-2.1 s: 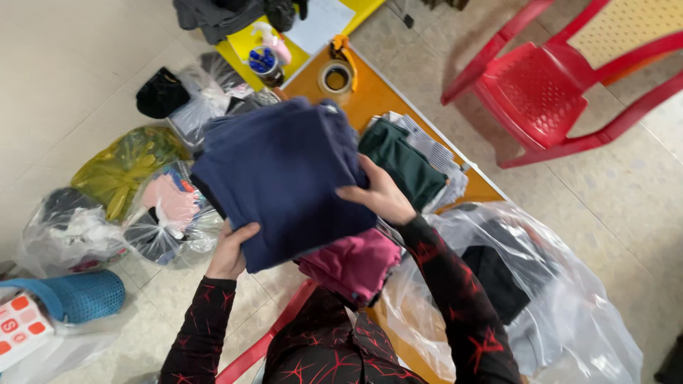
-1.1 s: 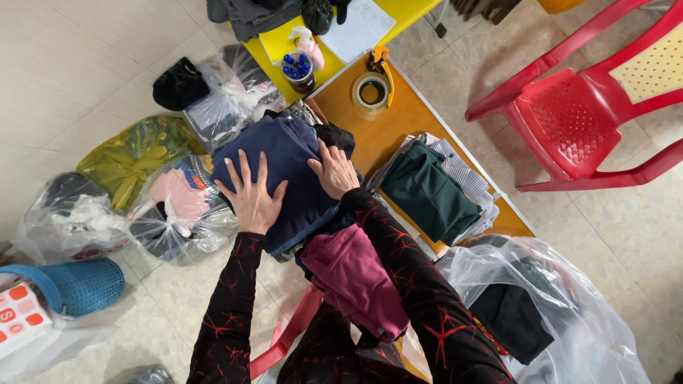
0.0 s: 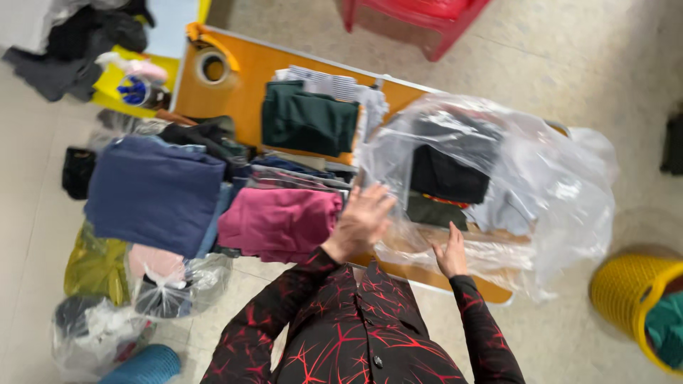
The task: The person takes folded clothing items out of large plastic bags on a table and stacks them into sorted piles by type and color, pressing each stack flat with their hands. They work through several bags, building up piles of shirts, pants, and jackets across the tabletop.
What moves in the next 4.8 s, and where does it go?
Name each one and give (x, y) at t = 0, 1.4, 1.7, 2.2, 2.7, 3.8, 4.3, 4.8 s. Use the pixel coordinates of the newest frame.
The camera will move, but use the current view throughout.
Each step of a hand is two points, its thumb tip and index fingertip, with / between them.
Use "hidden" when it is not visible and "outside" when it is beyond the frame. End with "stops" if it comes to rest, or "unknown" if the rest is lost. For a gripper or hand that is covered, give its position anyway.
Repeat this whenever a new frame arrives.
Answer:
black folded garment: (454, 160) (442, 158) (434, 154) (415, 209) (445, 244) (262, 188) (316, 96) (311, 107)
red and yellow floral garment: (446, 202) hidden hidden hidden hidden (345, 176) (354, 152) (340, 156)
left hand: (385, 224)/(391, 198) (431, 185)/(442, 193) (421, 170)/(420, 172) (380, 223)/(385, 224) (389, 250)/(399, 240) (249, 215)/(250, 180) (293, 105)/(294, 95) (298, 118)/(294, 115)
right hand: (432, 240)/(451, 217) (443, 186)/(446, 188) (437, 193)/(440, 189) (456, 197)/(424, 188) (451, 183)/(416, 178) (358, 170)/(351, 160) (381, 114)/(377, 110) (367, 119)/(365, 116)

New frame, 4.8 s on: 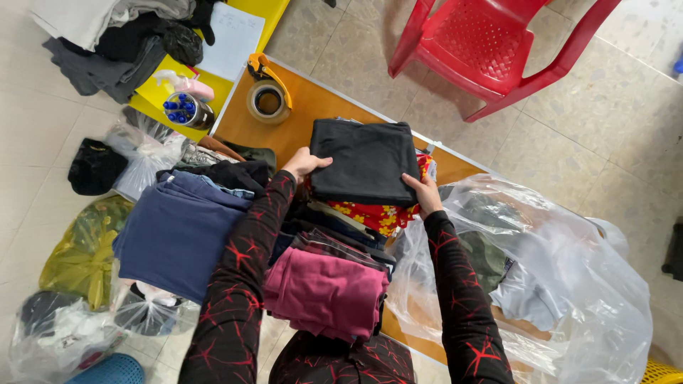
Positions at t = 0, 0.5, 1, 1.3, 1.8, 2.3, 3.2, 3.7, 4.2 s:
black folded garment: (363, 161) (386, 125) (367, 184) (372, 187) stops
red and yellow floral garment: (379, 213) (472, 138) (429, 198) (422, 203) stops
large clear plastic bag: (528, 277) (528, 277) (528, 277) (528, 277) (528, 277) (528, 277) (525, 282) (480, 275) (462, 280)
left hand: (335, 158)/(328, 152) (329, 136)/(328, 115) (330, 175)/(319, 152) (344, 207)/(350, 166) (336, 215)/(346, 166) (327, 201)/(333, 147) (448, 222)/(475, 192) (471, 275)/(474, 264) (464, 266)/(462, 250)
right hand: (404, 173)/(401, 168) (436, 162)/(444, 144) (402, 206)/(405, 198) (387, 209)/(415, 192) (364, 214)/(377, 190) (415, 257)/(425, 239) (580, 249)/(622, 246) (522, 261)/(545, 261) (502, 268)/(512, 274)

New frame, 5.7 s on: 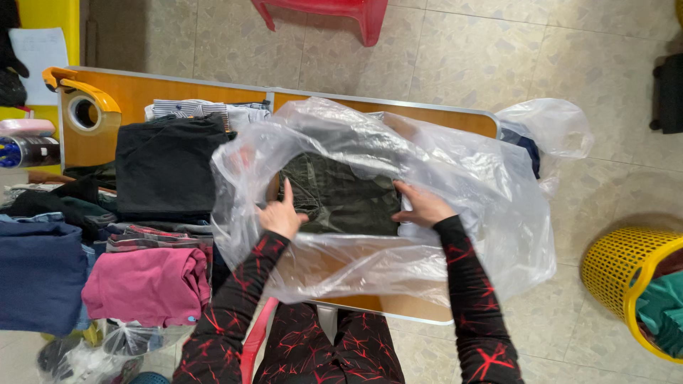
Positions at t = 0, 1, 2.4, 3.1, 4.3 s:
large clear plastic bag: (384, 203) (385, 180) (399, 196) stops
left hand: (307, 219)/(284, 181) (365, 263)/(369, 256) (380, 221)/(388, 214) (385, 270)/(387, 238) (255, 182)/(249, 159)
right hand: (396, 218)/(398, 184) (443, 255)/(446, 258) (444, 188)/(456, 177) (410, 239)/(437, 215) (281, 165)/(293, 146)

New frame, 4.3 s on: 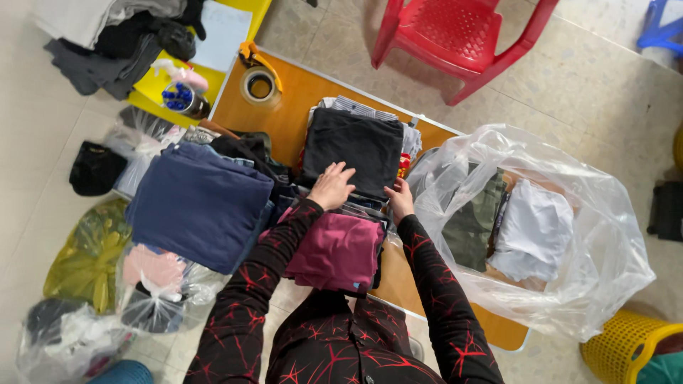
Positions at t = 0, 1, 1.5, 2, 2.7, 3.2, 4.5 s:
black folded garment: (353, 149) (349, 146) (365, 156) (494, 238) (513, 242) (534, 232) (534, 232)
left hand: (354, 188)/(354, 167) (357, 188)/(351, 174) (324, 161)/(341, 154) (432, 235)/(442, 221) (483, 229)/(476, 210) (469, 259)/(496, 224) (261, 232)/(245, 198)
right hand: (381, 180)/(391, 168) (375, 152)/(374, 155) (376, 193)/(390, 168) (516, 280)/(497, 258) (509, 263)/(531, 260) (471, 254)/(502, 240) (321, 217)/(317, 199)

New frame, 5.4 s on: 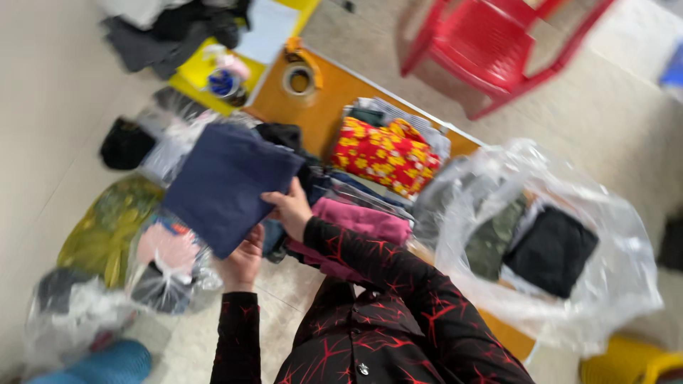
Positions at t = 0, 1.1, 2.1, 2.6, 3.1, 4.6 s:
navy folded clothes: (229, 187) (518, 273) (553, 254) stops
folded light blue jeans: hidden (236, 179) (236, 179) (236, 179) (236, 179) (256, 184)
left hand: (213, 227)/(232, 216) (486, 254)/(492, 242) (476, 281)/(474, 259) (373, 212)/(376, 198) (282, 223)/(277, 197) (247, 200)/(239, 192)
right hand: (265, 196)/(273, 179) (503, 286)/(516, 288) (497, 270)/(517, 260) (408, 237)/(404, 230) (323, 257)/(316, 239) (281, 255)/(279, 225)

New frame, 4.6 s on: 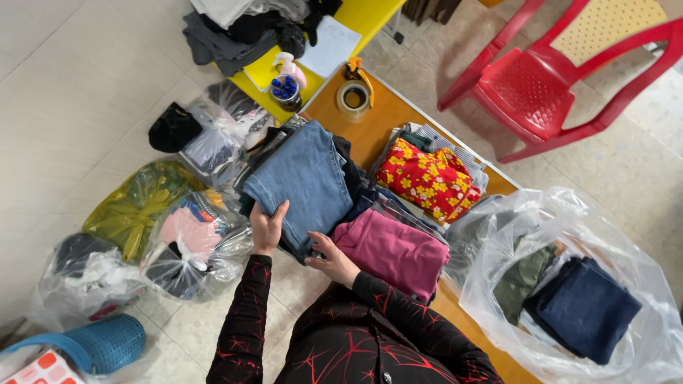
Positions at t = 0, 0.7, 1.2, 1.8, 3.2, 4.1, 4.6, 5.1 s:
folded light blue jeans: (301, 187) (459, 267) (513, 335) (478, 252) (474, 246) (472, 250) (473, 257) (475, 251)
left hand: (286, 201)/(278, 192) (420, 241)/(422, 227) (478, 315)/(484, 300) (450, 245)/(432, 215) (429, 251)/(413, 224) (459, 205)/(461, 178) (463, 192)/(461, 183) (465, 191)/(469, 173)
right hand: (307, 261)/(309, 232) (519, 314)/(482, 277) (510, 365)/(523, 352) (474, 273)/(503, 256) (463, 271)/(489, 247) (458, 268)/(485, 259) (456, 276)/(488, 269) (463, 272)/(492, 266)

